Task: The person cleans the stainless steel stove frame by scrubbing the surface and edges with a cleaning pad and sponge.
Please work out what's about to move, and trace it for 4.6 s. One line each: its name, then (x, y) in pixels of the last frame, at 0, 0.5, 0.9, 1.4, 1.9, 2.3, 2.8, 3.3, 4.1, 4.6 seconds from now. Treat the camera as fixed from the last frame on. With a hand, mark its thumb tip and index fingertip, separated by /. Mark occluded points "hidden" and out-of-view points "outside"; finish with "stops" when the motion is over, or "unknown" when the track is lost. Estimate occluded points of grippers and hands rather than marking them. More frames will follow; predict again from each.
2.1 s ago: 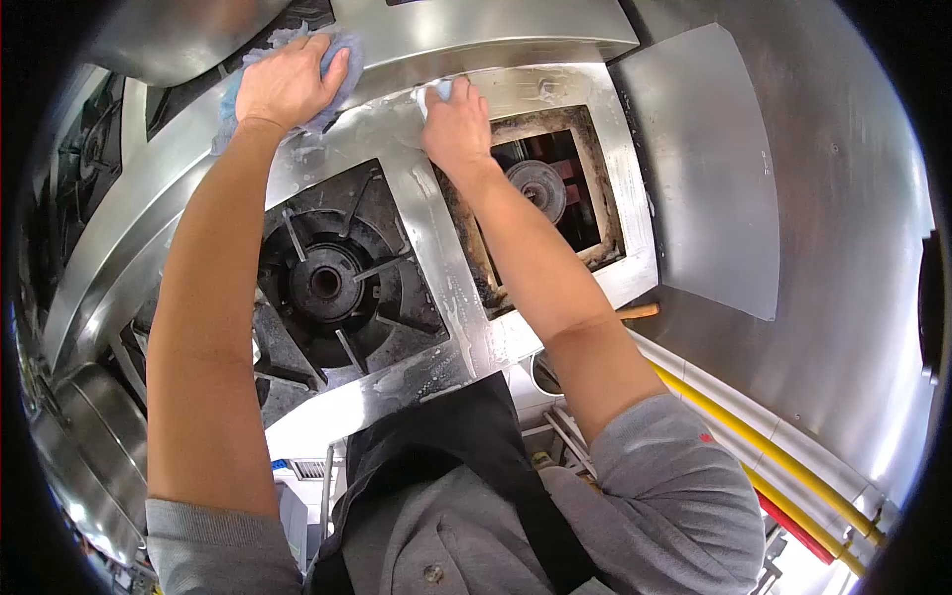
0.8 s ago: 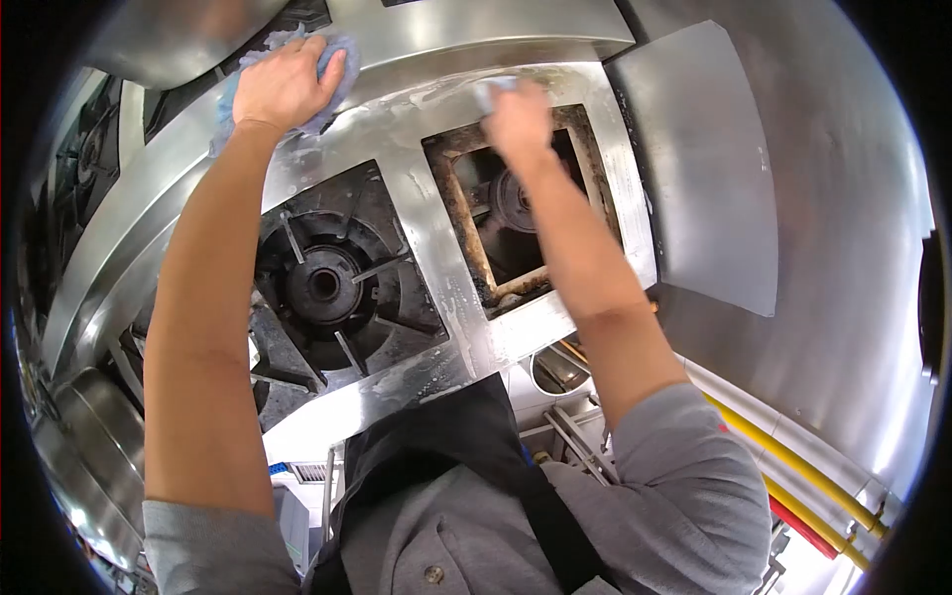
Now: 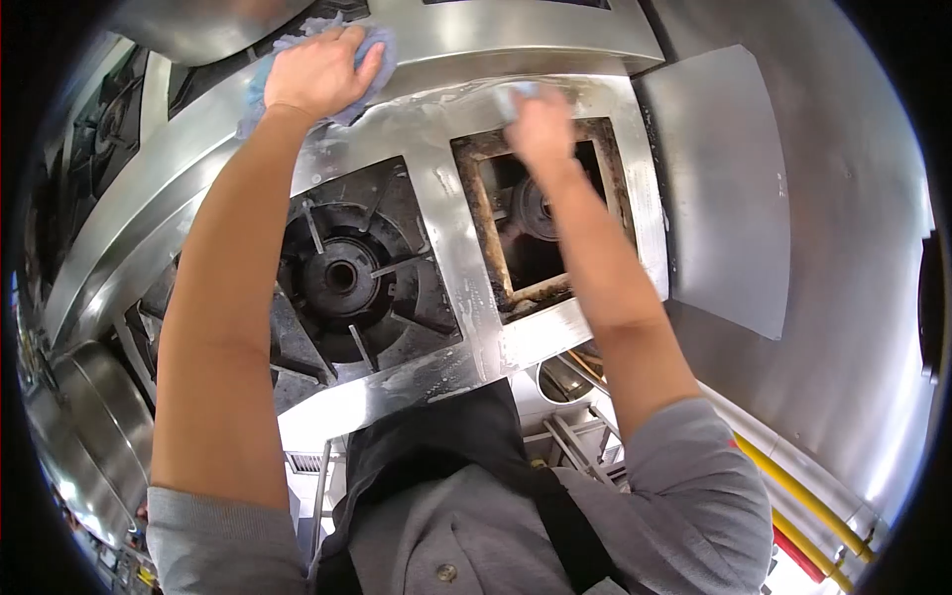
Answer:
light blue sponge: (518, 97) (556, 96) (560, 102) (539, 111) (530, 104) (529, 103) (530, 114) (503, 119) (507, 122) (477, 126)
right hand: (516, 122)/(511, 94) (542, 117)/(542, 101) (544, 123)/(540, 96) (538, 136)/(531, 110) (536, 118)/(530, 86) (535, 131)/(532, 90) (537, 140)/(516, 115) (519, 140)/(492, 121) (530, 139)/(497, 124) (499, 146)/(469, 134)

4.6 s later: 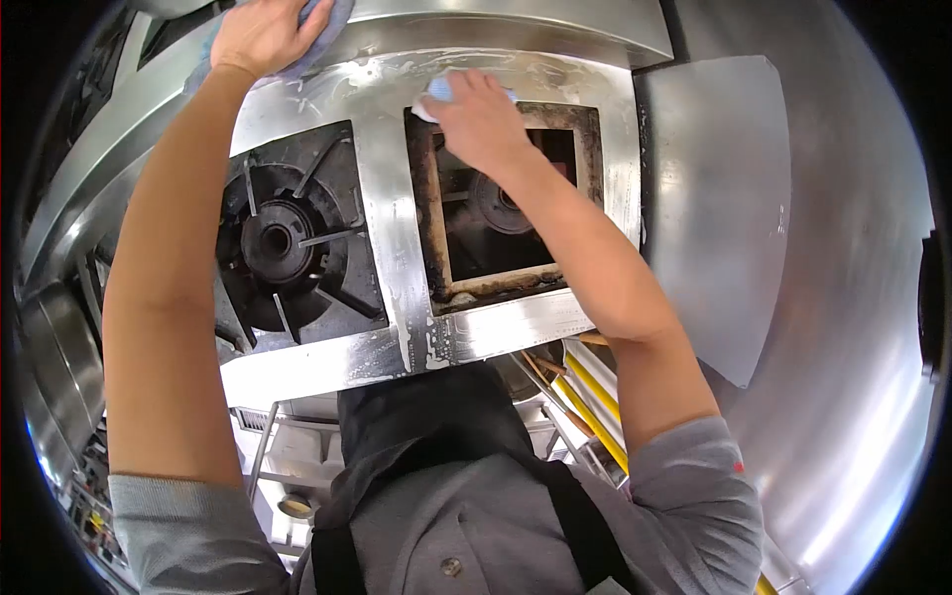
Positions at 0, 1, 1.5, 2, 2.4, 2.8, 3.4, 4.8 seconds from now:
light blue sponge: (437, 95) (505, 101) (540, 98) (566, 101) (484, 93) (442, 85) (533, 69) (438, 56)
right hand: (458, 120)/(427, 103) (514, 128)/(495, 104) (538, 124)/(527, 101) (560, 130)/(556, 102) (487, 118)/(479, 98) (438, 113)/(436, 91) (524, 88)/(530, 84) (440, 69)/(446, 60)

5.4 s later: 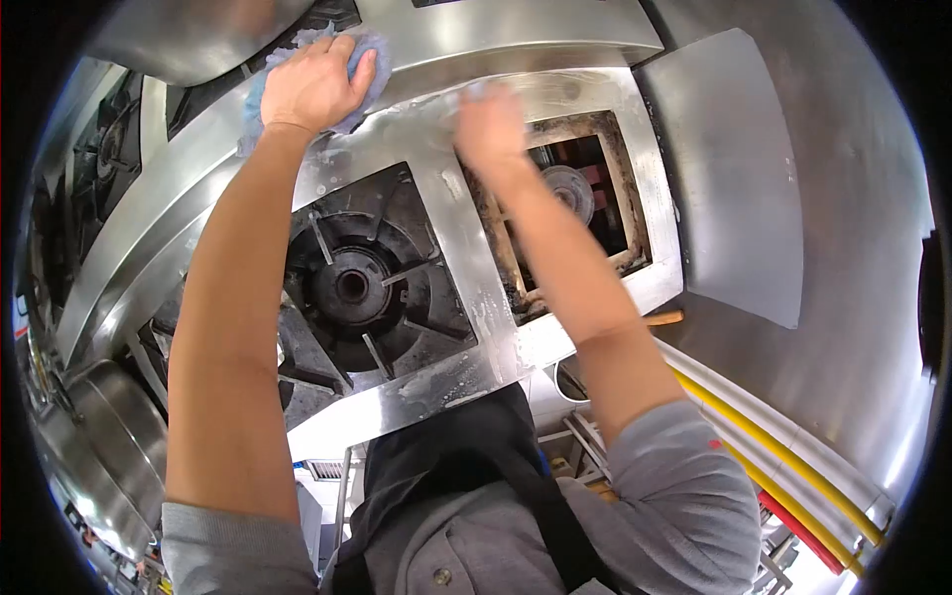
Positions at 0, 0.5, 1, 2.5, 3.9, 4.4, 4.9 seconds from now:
light blue sponge: (469, 95) (474, 91) (532, 82) (569, 79) (511, 92) (560, 88) (583, 89)
right hand: (463, 112)/(472, 109) (463, 114)/(467, 110) (529, 94)/(530, 87) (565, 101)/(563, 87) (509, 114)/(512, 112) (560, 110)/(562, 107) (581, 106)/(588, 100)

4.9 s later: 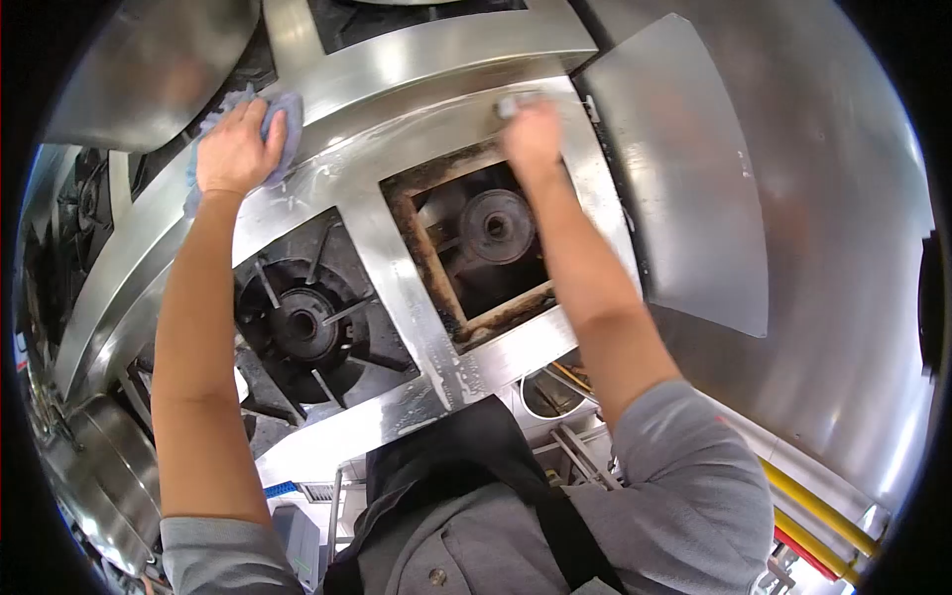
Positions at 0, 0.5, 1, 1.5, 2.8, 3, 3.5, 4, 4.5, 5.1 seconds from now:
light blue sponge: (515, 106) (489, 107) (476, 105) (471, 106) (465, 113) (510, 104) (497, 109) (516, 111) (531, 117) (447, 153)
right hand: (513, 124)/(521, 116) (493, 126)/(488, 108) (490, 122)/(489, 106) (473, 122)/(467, 111) (464, 138)/(462, 128) (514, 118)/(512, 99) (503, 121)/(498, 108) (517, 133)/(506, 116) (531, 139)/(526, 118) (455, 173)/(442, 156)

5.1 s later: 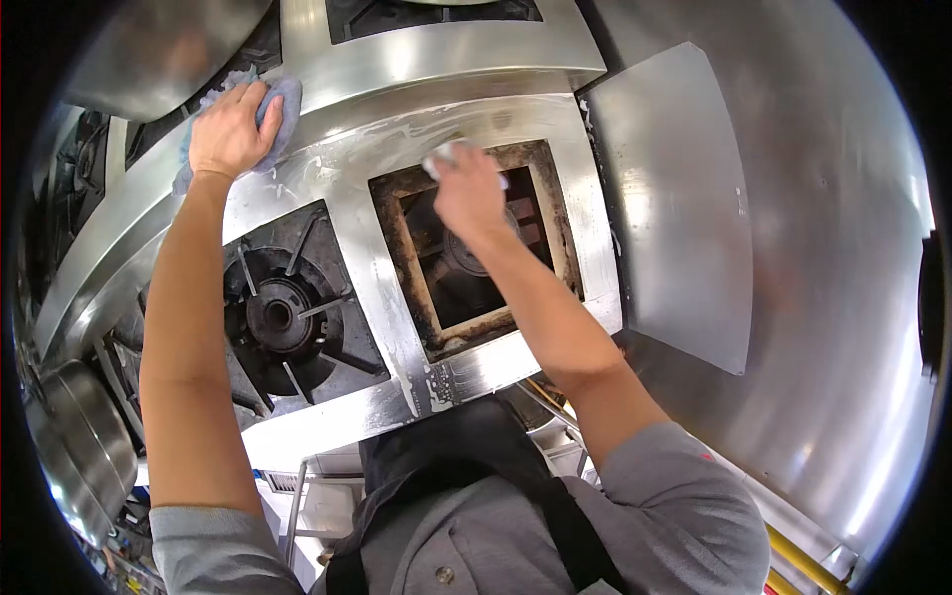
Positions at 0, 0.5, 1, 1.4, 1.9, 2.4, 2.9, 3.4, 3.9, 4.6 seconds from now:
light blue sponge: (442, 158) (443, 149) (445, 141) (427, 141) (442, 122) (519, 111) (584, 178) (441, 126) (417, 148) (561, 119)
right hand: (447, 179)/(436, 160) (451, 170)/(437, 153) (455, 165)/(437, 151) (436, 168)/(420, 152) (446, 147)/(444, 128) (525, 129)/(521, 111) (578, 191)/(580, 171) (452, 149)/(434, 134) (429, 174)/(415, 158) (554, 129)/(558, 120)

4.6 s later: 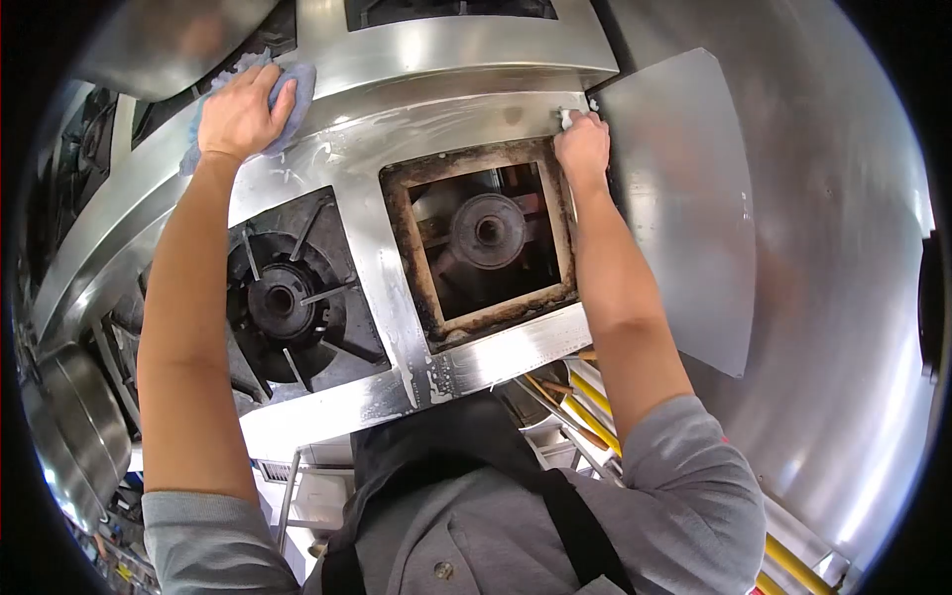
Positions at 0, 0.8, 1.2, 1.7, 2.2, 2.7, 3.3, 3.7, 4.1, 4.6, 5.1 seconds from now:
light blue sponge: (571, 118) (598, 223) (595, 312) (551, 357) (544, 355) (547, 346) (538, 116) (517, 113) (523, 111) (537, 107) (606, 145)
left hand: (288, 82)/(273, 77) (287, 69)/(267, 67) (274, 80)/(254, 70) (291, 373)/(385, 324) unknown
right hand: (564, 127)/(568, 118) (589, 240)/(588, 214) (586, 318)/(593, 299) (543, 363)/(551, 344) (541, 360)/(549, 339) (545, 357)/(550, 337) (534, 125)/(535, 100) (525, 118)/(521, 101) (520, 122)/(528, 89) (542, 117)/(537, 92) (556, 136)/(555, 108)

